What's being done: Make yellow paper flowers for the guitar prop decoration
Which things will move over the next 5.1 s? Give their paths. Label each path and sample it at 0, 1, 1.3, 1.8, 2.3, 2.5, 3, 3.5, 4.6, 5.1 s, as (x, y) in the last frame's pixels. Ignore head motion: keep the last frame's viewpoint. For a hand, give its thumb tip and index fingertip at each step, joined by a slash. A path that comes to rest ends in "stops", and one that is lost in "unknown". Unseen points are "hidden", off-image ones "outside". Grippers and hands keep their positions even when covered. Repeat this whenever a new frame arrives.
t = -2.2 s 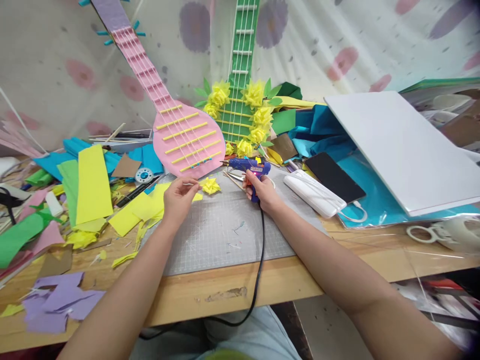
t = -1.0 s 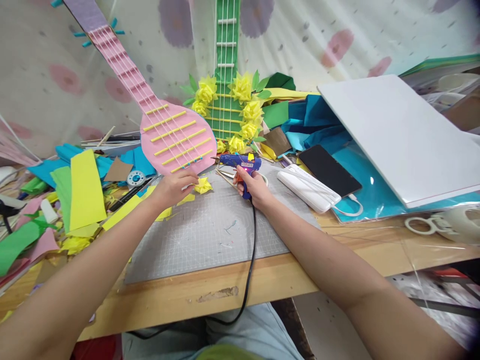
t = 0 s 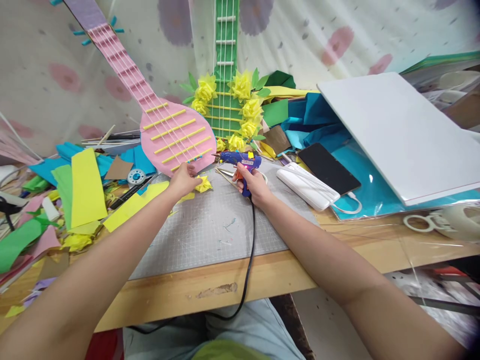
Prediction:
blue hot glue gun: (241, 161) (240, 163) (240, 164) (236, 168) (234, 169) (234, 169) (234, 169) (231, 173) (226, 178) (226, 178)
yellow paper petal: hidden hidden hidden hidden hidden (181, 192) (185, 193) (184, 186) (190, 184) (190, 185)
left hand: (202, 181)/(194, 170) (195, 193)/(195, 177) (185, 194)/(185, 185) (185, 204)/(178, 200) (183, 199)/(180, 196) (178, 199)/(181, 188) (190, 197)/(181, 193) (181, 187)/(179, 188) (194, 187)/(187, 185) (193, 187)/(187, 185)
right hand: (238, 163)/(237, 175) (235, 166)/(236, 176) (235, 167)/(235, 175) (230, 172)/(232, 181) (228, 174)/(230, 184) (227, 175)/(230, 184) (227, 175)/(229, 185) (225, 179)/(229, 188) (221, 185)/(231, 194) (221, 186)/(227, 191)

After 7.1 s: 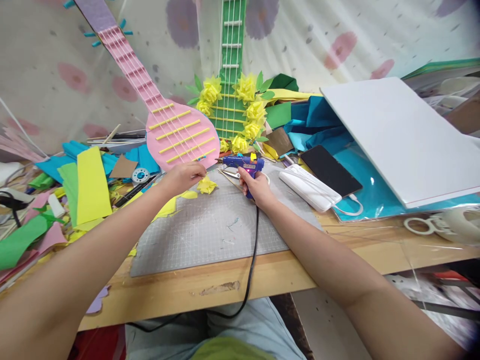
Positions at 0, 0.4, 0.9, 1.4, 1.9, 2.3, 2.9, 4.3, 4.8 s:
blue hot glue gun: (245, 164) (245, 164) (246, 164) (248, 163) (247, 163) (247, 163) (247, 163) (259, 168) (241, 167)
left hand: (205, 176)/(204, 180) (204, 179)/(205, 183) (189, 180)/(207, 178) (189, 191)/(209, 180) (189, 188)/(209, 175) (202, 191)/(214, 162) (212, 197)/(203, 162) (265, 163)/(269, 154) (180, 192)/(174, 193)
right hand: (239, 167)/(242, 181) (239, 167)/(242, 182) (239, 168)/(242, 181) (242, 164)/(243, 176) (241, 164)/(243, 177) (242, 164)/(243, 176) (242, 165)/(243, 177) (229, 167)/(231, 174) (235, 171)/(236, 183)

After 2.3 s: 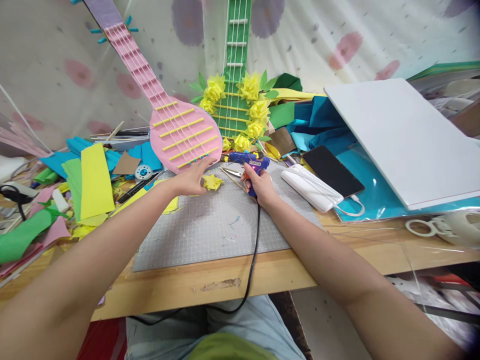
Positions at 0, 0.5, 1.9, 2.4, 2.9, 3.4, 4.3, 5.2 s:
blue hot glue gun: (250, 162) (250, 162) (262, 167) (244, 165) (243, 166) (235, 176) (234, 176) (243, 165)
yellow paper petal: hidden hidden (183, 190) (183, 190) (186, 189) (193, 179) (198, 182) hidden
left hand: (204, 188)/(216, 160) (214, 195)/(205, 160) (268, 161)/(272, 153) (182, 189)/(176, 190) (186, 189)/(181, 189) (199, 183)/(192, 181) (204, 186)/(198, 186) (193, 175)/(195, 174)
right hand: (244, 163)/(245, 175) (244, 164)/(245, 175) (232, 165)/(233, 173) (238, 170)/(238, 181) (237, 171)/(238, 182) (229, 183)/(234, 189) (228, 183)/(233, 186) (238, 170)/(240, 183)

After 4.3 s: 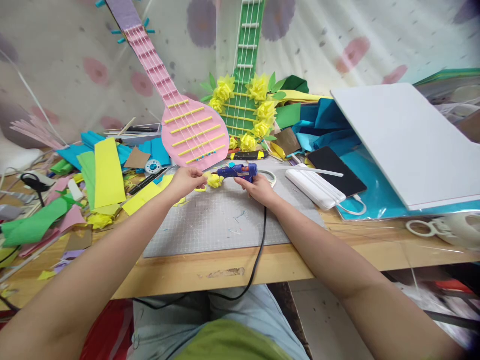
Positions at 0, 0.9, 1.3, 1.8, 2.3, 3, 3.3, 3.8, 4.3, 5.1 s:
blue hot glue gun: (241, 172) (250, 162) (251, 162) (251, 162) (251, 162) (251, 162) (257, 158) (257, 159) (252, 162) (247, 167)
left hand: (212, 180)/(206, 180) (202, 170)/(204, 170) (207, 172)/(208, 175) (204, 179)/(213, 178) (201, 187)/(219, 170) (204, 185)/(218, 160) (208, 186)/(227, 161) (223, 173)/(215, 148) (196, 187)/(195, 182) (194, 179)/(191, 179)
right hand: (235, 179)/(239, 182) (246, 166)/(247, 179) (246, 165)/(246, 180) (246, 165)/(246, 179) (247, 165)/(246, 179) (247, 164)/(247, 177) (253, 159)/(251, 173) (254, 160)/(251, 173) (248, 164)/(248, 176) (242, 173)/(243, 183)

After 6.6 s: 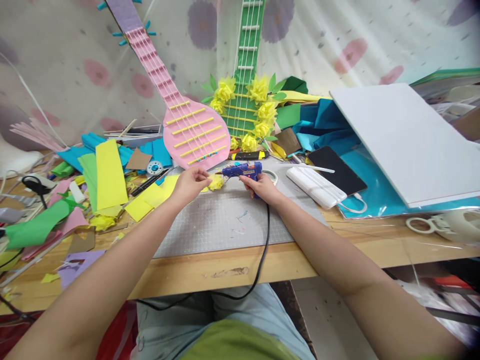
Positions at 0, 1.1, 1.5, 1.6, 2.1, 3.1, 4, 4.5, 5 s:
blue hot glue gun: (245, 171) (251, 165) (250, 166) (250, 166) (250, 165) (251, 166) (251, 165) stops
left hand: (212, 181)/(207, 178) (206, 183)/(208, 186) (204, 189)/(210, 186) (202, 193)/(210, 183) (201, 195)/(212, 178) (202, 196)/(210, 173) (171, 153)/(156, 134) (215, 190)/(210, 164) (198, 186)/(195, 182)
right hand: (239, 177)/(248, 186) (246, 169)/(248, 182) stops

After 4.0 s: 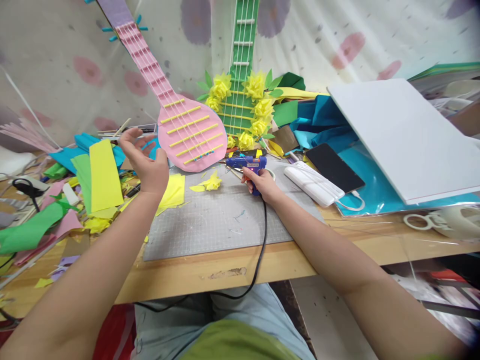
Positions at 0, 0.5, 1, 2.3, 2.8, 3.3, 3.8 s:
yellow paper petal: hidden hidden hidden (195, 179) (207, 172) (208, 173) (210, 175)
left hand: (166, 153)/(149, 133) (212, 190)/(207, 164) (195, 185)/(192, 181) (195, 177)/(193, 179) (206, 171)/(204, 173) stops
right hand: (243, 168)/(245, 179) (243, 167)/(245, 179) (244, 166)/(245, 178) (240, 173)/(241, 182) stops

